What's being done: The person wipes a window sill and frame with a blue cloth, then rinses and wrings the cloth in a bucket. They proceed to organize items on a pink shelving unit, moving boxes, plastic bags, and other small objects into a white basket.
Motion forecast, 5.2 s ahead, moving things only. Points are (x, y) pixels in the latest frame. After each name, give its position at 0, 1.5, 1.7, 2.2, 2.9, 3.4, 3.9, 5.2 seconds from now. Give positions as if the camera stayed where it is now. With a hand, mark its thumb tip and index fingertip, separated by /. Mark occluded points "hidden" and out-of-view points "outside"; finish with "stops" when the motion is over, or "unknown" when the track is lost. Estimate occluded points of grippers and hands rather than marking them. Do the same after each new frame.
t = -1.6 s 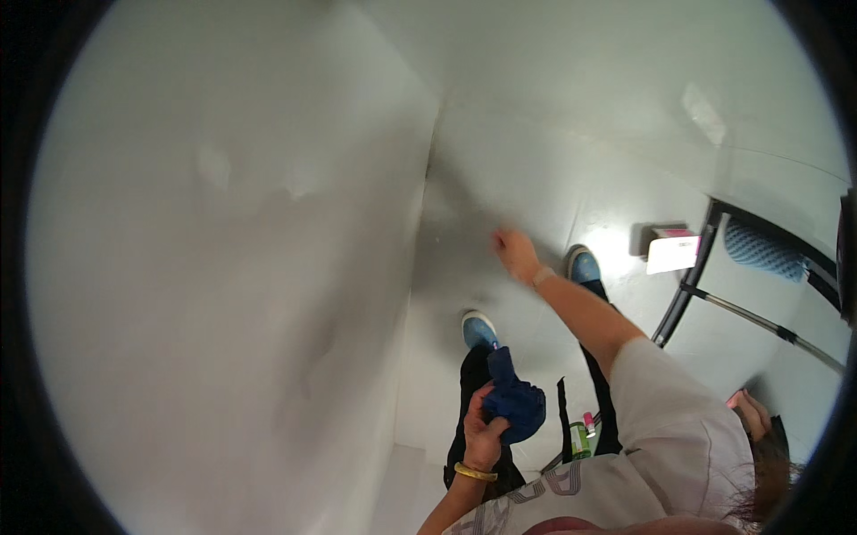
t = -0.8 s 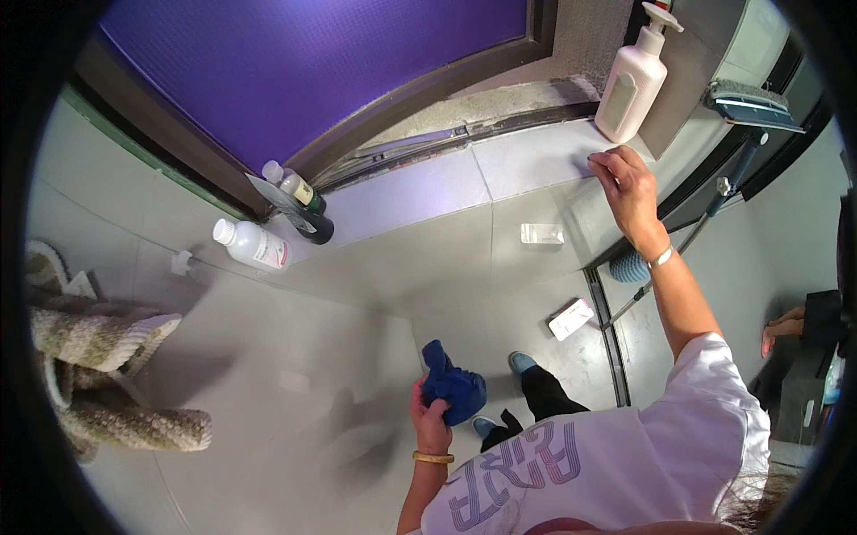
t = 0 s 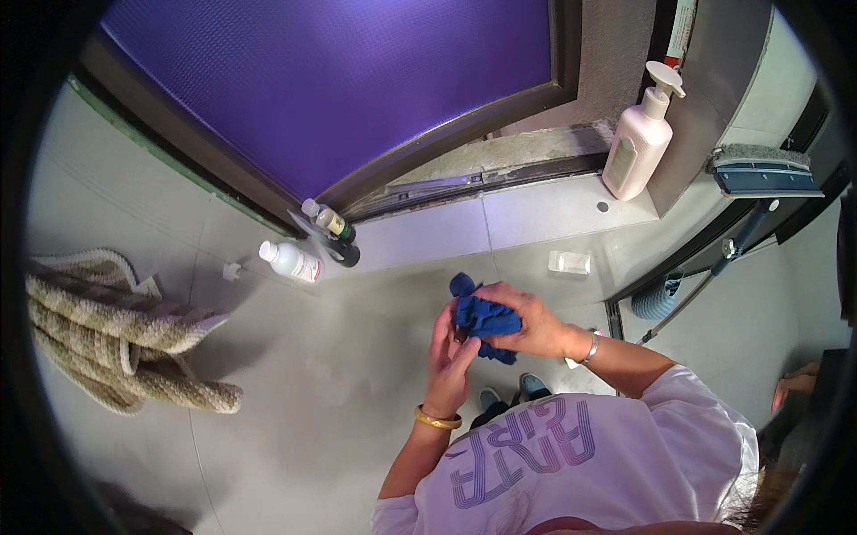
blue cloth: (485, 318) (519, 124) (481, 138) (500, 130) (375, 168) (520, 91) (502, 152) (390, 323)
left hand: (478, 340)/(457, 301) (362, 300)/(351, 277) (363, 299)/(351, 276) (359, 316)/(344, 293) (360, 310)/(338, 286) (365, 320)/(347, 296) (367, 324)/(351, 301) (384, 331)/(368, 304)
right hand: (489, 342)/(476, 291) (508, 107)/(522, 91) (474, 118)/(486, 99) (481, 131)/(490, 114) (349, 199)/(344, 197) (488, 110)/(488, 111) (506, 141)/(505, 143) (474, 176)/(463, 173)

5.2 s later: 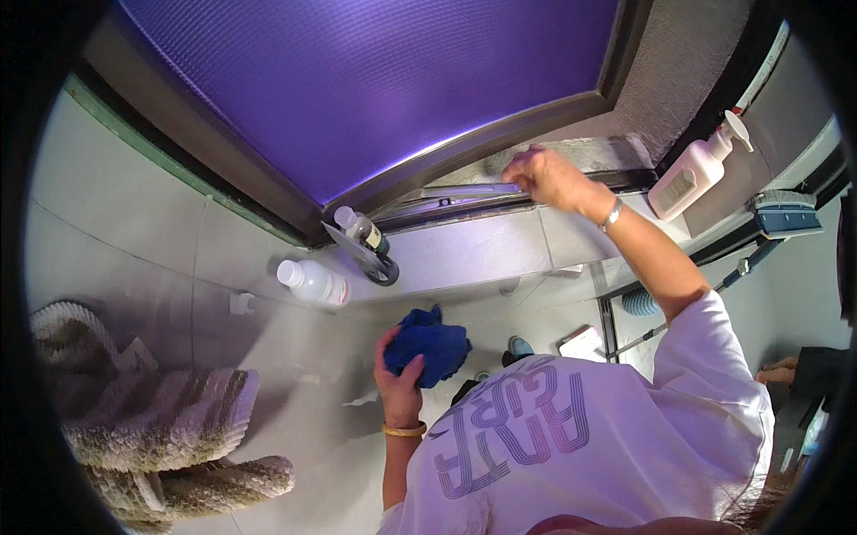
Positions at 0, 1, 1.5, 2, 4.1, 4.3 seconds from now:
blue cloth: (427, 348) (411, 364) (411, 364) (417, 357) (602, 246) (609, 292)
gray and black tube: (367, 258) (367, 258) (367, 258) (367, 258) (479, 232) (543, 214)
left hand: (422, 358)/(398, 328) (402, 372)/(382, 351) (407, 374)/(383, 353) (415, 366)/(388, 342) (472, 252)/(470, 254) (529, 236)/(521, 240)
right hand: (518, 186)/(505, 181) (589, 126)/(587, 124) (541, 161)/(532, 156) (480, 225)/(467, 209) (603, 277)/(605, 241) (622, 297)/(621, 267)

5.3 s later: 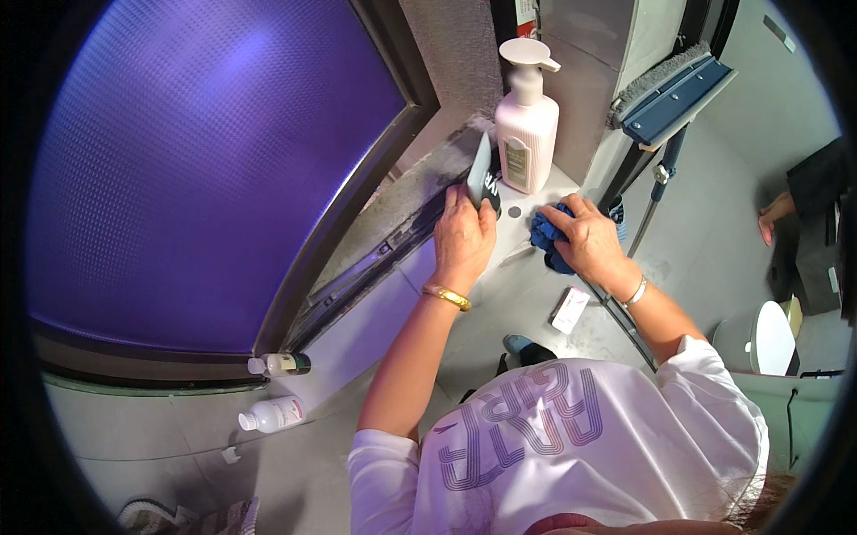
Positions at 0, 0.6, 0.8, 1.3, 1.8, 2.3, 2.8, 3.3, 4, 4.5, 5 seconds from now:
blue cloth: (552, 235) (550, 252) (534, 278) (521, 273) (541, 293) (523, 299) (357, 364) (310, 364) (263, 398) (317, 390) (324, 392)
small clear bottle with dark liquid: (280, 364) (280, 364) (280, 364) (293, 353) (465, 209) (475, 201) stops
small white bottle: (273, 415) (273, 415) (273, 415) (273, 415) (273, 415) (273, 415) (269, 414) (331, 459) (365, 491) stops
left hand: (486, 203)/(472, 194) (470, 249)/(452, 231) (320, 379)/(303, 378) (315, 341)/(290, 341) (487, 226)/(453, 197) (413, 341)/(378, 328) (299, 396)/(262, 417) (356, 441)/(326, 449) (389, 476)/(365, 484) stops
right hand: (564, 244)/(546, 212) (563, 259)/(540, 227) (553, 273)/(525, 243) (534, 270)/(506, 244) (557, 294)/(535, 270) (547, 293)/(519, 270) (343, 354)/(324, 330) (261, 347)/(258, 339) (242, 388)/(231, 377) (325, 424)/(320, 418) (291, 385)/(285, 383)

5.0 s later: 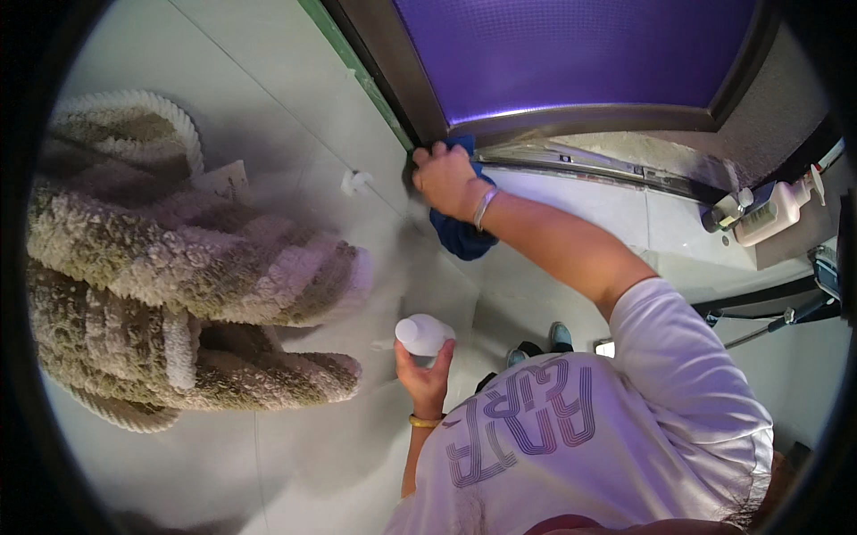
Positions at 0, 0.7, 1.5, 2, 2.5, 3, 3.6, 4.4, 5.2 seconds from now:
blue cloth: (461, 221) (461, 226) (634, 230) (468, 215) (553, 219) (670, 255) (651, 269) (712, 271) (678, 332)
small white bottle: (424, 334) (428, 326) (433, 302) (413, 277) (425, 195) (417, 168) (425, 170) stops
left hand: (451, 343)/(416, 325) (453, 335)/(418, 315) (457, 315)/(420, 290) (432, 289)/(391, 262) (440, 202)/(409, 180) (440, 178)/(392, 158) (456, 241)/(455, 230) (554, 296)/(558, 294) (613, 337)/(610, 312)
right hand: (437, 189)/(431, 183) (436, 189)/(432, 181) (630, 213)/(636, 202) (477, 251)/(471, 246) (559, 222)/(556, 208) (670, 244)/(681, 225) (657, 255)/(669, 227) (711, 280)/(724, 254) (686, 331)/(678, 330)

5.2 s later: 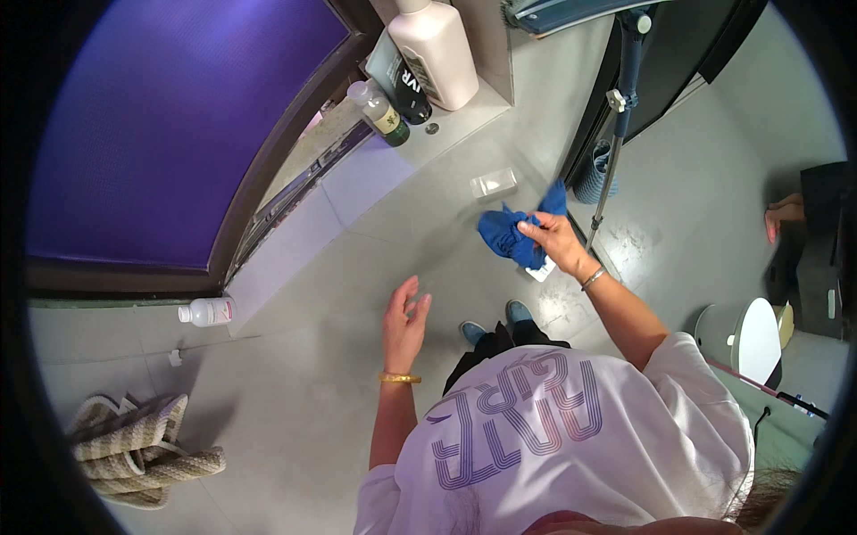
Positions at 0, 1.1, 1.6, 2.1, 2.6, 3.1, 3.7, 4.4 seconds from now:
blue cloth: (516, 233) (413, 358) (425, 357) (448, 367) (530, 322) (449, 306) (521, 303) (524, 282)
left hand: (432, 301)/(416, 281) (292, 357)/(301, 344) (319, 360)/(325, 350) (386, 386)/(400, 377) (419, 354)/(414, 355) (378, 348)/(382, 344) (405, 343)/(401, 337) (473, 331)/(468, 317)
right hand: (521, 225)/(518, 229) (473, 280)/(464, 278) (531, 274)/(530, 270) (472, 344)/(466, 306) (540, 302)/(536, 295) (558, 281)/(566, 270) (579, 287)/(582, 238) (577, 297)/(588, 287)

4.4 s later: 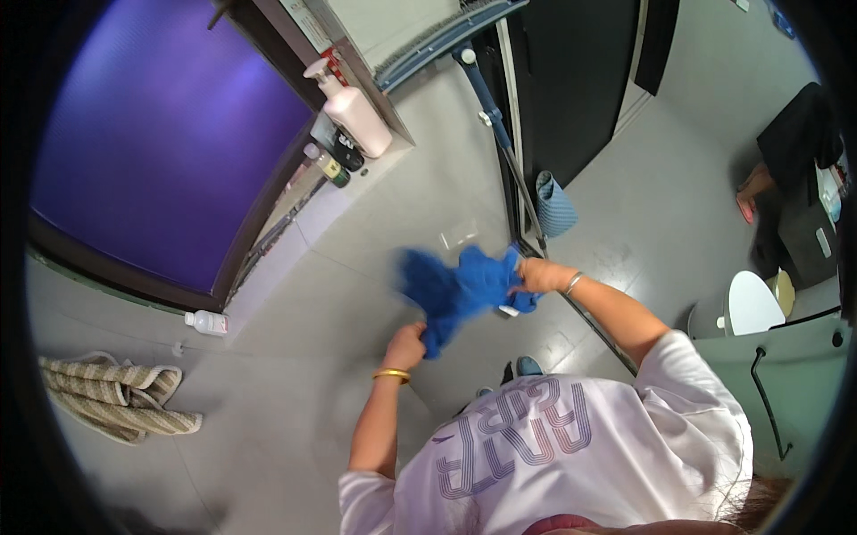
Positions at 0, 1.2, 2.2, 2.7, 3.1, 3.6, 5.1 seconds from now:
blue cloth: (462, 288) (568, 261) (594, 197) (585, 215) (589, 222) (607, 224) (617, 220)
blue long-handled squeegee: (478, 84) (478, 84) (393, 187) (284, 277) (366, 204) (441, 115) (423, 106)
left hand: (424, 335)/(420, 325) (482, 144)/(466, 139) (354, 166)/(376, 173) (248, 252)/(258, 263) (365, 181)/(352, 177) (451, 94)/(439, 100) (414, 177)/(422, 195)
right hand: (513, 295)/(525, 286) (573, 257)/(572, 243) (598, 187)/(593, 176) (591, 199)/(587, 189) (589, 205)/(587, 199) (613, 211)/(611, 202) (619, 211)/(617, 205)

